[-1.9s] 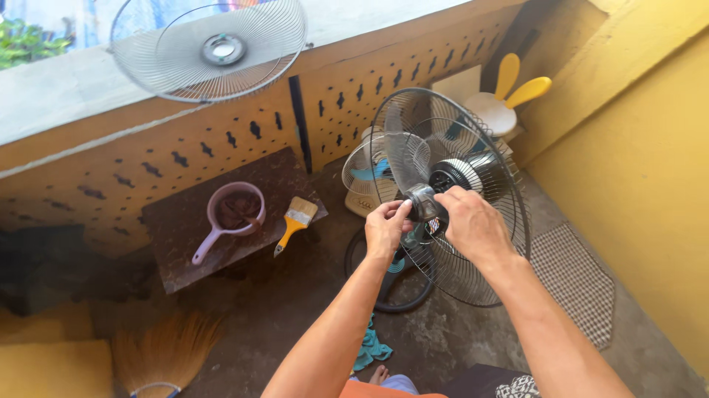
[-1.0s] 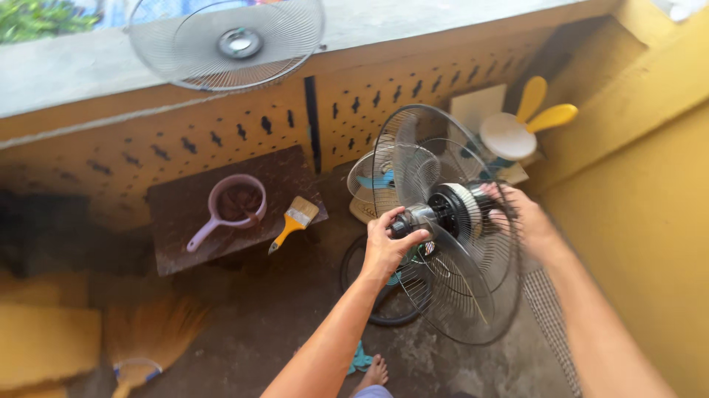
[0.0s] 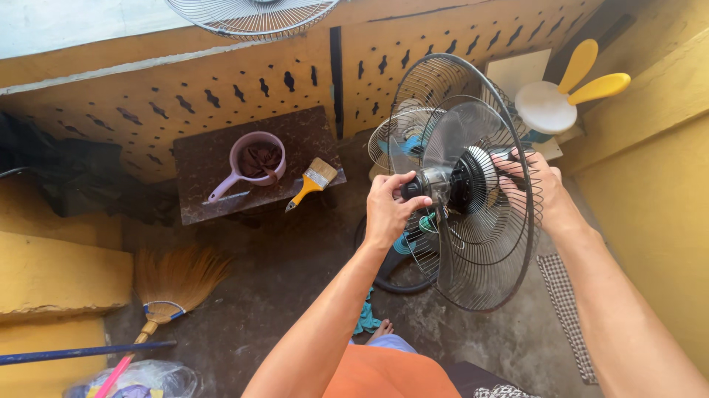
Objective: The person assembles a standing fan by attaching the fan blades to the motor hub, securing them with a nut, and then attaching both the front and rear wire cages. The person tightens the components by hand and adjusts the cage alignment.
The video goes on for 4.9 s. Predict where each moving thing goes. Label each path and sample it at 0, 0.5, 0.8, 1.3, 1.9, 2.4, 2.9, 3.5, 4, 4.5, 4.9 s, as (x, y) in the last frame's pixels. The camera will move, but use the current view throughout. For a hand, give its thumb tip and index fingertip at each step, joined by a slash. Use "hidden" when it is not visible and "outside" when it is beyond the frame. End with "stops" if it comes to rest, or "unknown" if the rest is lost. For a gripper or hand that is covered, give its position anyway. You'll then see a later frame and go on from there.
left hand: (431, 202)/(414, 174) (418, 190)/(416, 176) (414, 188)/(406, 182) (415, 195)/(410, 177) (413, 193)/(406, 187) (417, 192)/(411, 181) (417, 195)/(407, 185) (418, 200)/(416, 182) stops

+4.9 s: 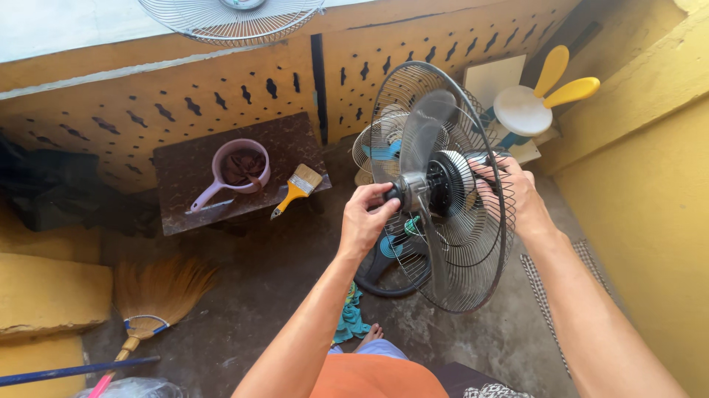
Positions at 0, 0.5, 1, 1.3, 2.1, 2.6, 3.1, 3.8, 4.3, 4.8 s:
left hand: (398, 203)/(393, 186) (396, 199)/(388, 183) (395, 190)/(390, 195) (393, 191)/(392, 207) (392, 201)/(390, 195) (394, 198)/(382, 193) (393, 204)/(374, 185) (390, 207)/(365, 169) (391, 208)/(371, 173) (393, 206)/(376, 181)
right hand: (481, 184)/(474, 166) (546, 195)/(547, 182) (406, 239)/(436, 204) (419, 237)/(432, 198) (478, 268)/(482, 232) (483, 190)/(473, 169) stops

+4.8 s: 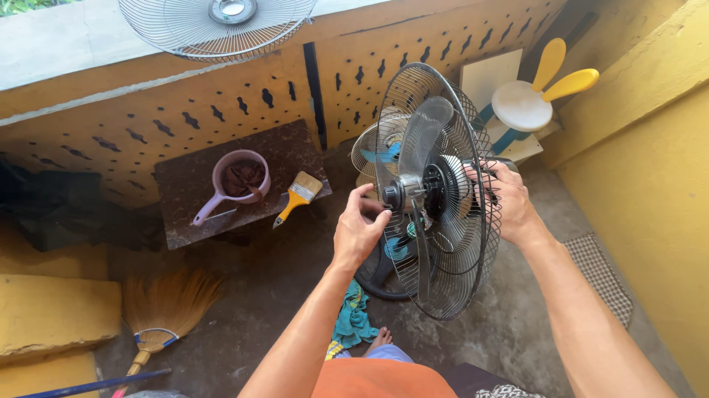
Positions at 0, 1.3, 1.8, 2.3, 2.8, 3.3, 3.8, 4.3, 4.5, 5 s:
black standing fan with rear cage: (448, 189) (455, 191) (457, 193) (458, 191) (446, 188) (449, 185) (449, 192) (441, 177) (442, 175) (426, 188)
translucent grey fan blades: (410, 193) (413, 197) (422, 199) (424, 198) (413, 196) (413, 195) (412, 199) (411, 188) (409, 196) (422, 219)
black blade nut: (391, 196) (395, 198) (403, 203) (406, 205) (395, 200) (395, 199) (396, 204) (394, 197) (396, 206) (417, 237)
left hand: (389, 211)/(371, 186) (387, 185)/(387, 208) (402, 198)/(393, 203) (401, 194)/(399, 208) (382, 187)/(387, 206) (381, 184)/(382, 199) (385, 189)/(388, 209) (382, 192)/(382, 206) (384, 193)/(384, 215) (308, 197)/(302, 203)
right hand: (479, 194)/(467, 172) (411, 246)/(427, 215) (420, 228)/(427, 214) (417, 229)/(427, 214) (411, 225)/(415, 213) (412, 225)/(415, 209) (413, 230)/(417, 212) (414, 221)/(417, 202) (415, 222)/(419, 206) (455, 234)/(459, 215)

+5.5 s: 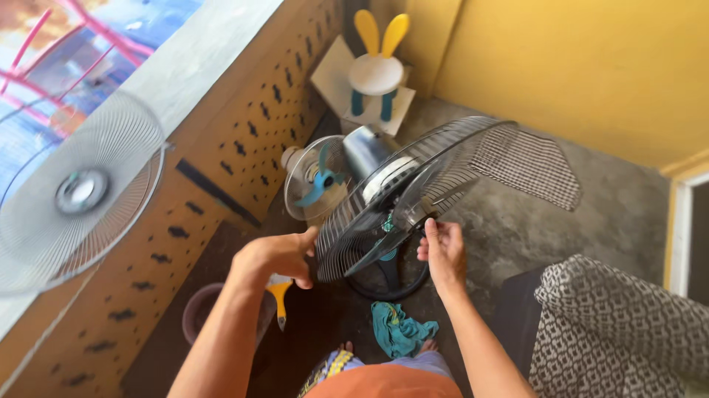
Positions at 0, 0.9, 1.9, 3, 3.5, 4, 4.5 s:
translucent grey fan blades: (412, 212) (412, 212) (404, 218) stops
left hand: (300, 278)/(314, 234) (377, 176)/(344, 182) (388, 237)/(384, 227) (370, 227)/(368, 226) (369, 233)/(371, 222) (361, 243)/(372, 220) (363, 240)/(371, 222)
right hand: (431, 223)/(432, 229) (443, 221)/(423, 248) (439, 220)/(424, 233) (428, 222)/(413, 234) (436, 216)/(417, 229) (438, 219)/(417, 235) (437, 221)/(413, 240)

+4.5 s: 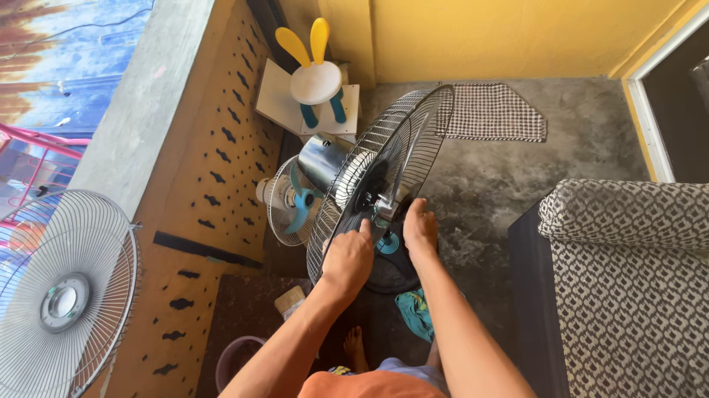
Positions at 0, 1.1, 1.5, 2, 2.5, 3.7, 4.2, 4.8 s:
black blade nut: (405, 210) (407, 219) (402, 221) (408, 221) (409, 220) (409, 216) (399, 221) (406, 227)
left hand: (360, 244)/(361, 223) (377, 233)/(374, 214) (372, 227)/(370, 215) (387, 223)/(376, 206) (387, 223)/(375, 207) (384, 223)/(377, 213) (397, 208)/(376, 210) (408, 211)/(384, 211)
right hand: (422, 197)/(407, 223) (418, 207)/(405, 234) (407, 216)/(406, 231) (415, 218)/(410, 224) (424, 215)/(407, 228) (401, 226)/(410, 222) (413, 211)/(397, 237) (404, 227)/(403, 242)

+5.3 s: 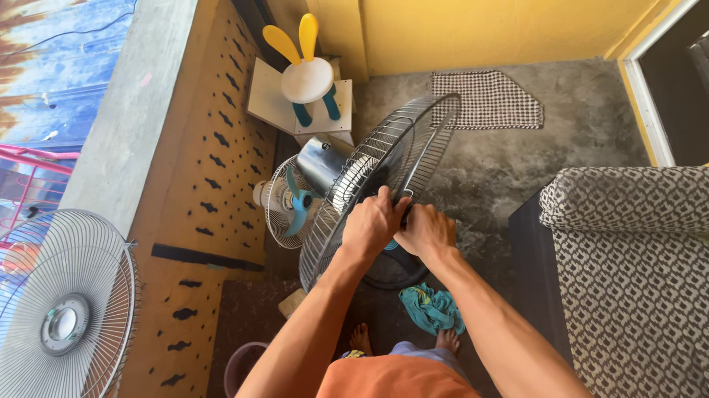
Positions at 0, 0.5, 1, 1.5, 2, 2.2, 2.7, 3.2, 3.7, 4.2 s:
translucent grey fan blades: (394, 191) (392, 179) (396, 180) (390, 197) (387, 192) (389, 185) (393, 188) (396, 192) (396, 199) (386, 216)
left hand: (407, 200)/(383, 203) (402, 186)/(383, 195) (404, 191)/(383, 197) (391, 201)/(377, 200) (397, 200)/(379, 198) (401, 203)/(383, 200) (404, 198)/(385, 202) (403, 206)/(389, 205) (403, 204)/(389, 201) (329, 239)/(311, 195)
right hand: (396, 221)/(411, 233) (398, 207)/(404, 230) (412, 197)/(409, 227) (392, 228)/(400, 239) (392, 226)/(402, 238) (388, 234)/(399, 238) (396, 221)/(411, 227) (400, 230)/(405, 235) (399, 224)/(410, 224) (403, 219)/(410, 208)

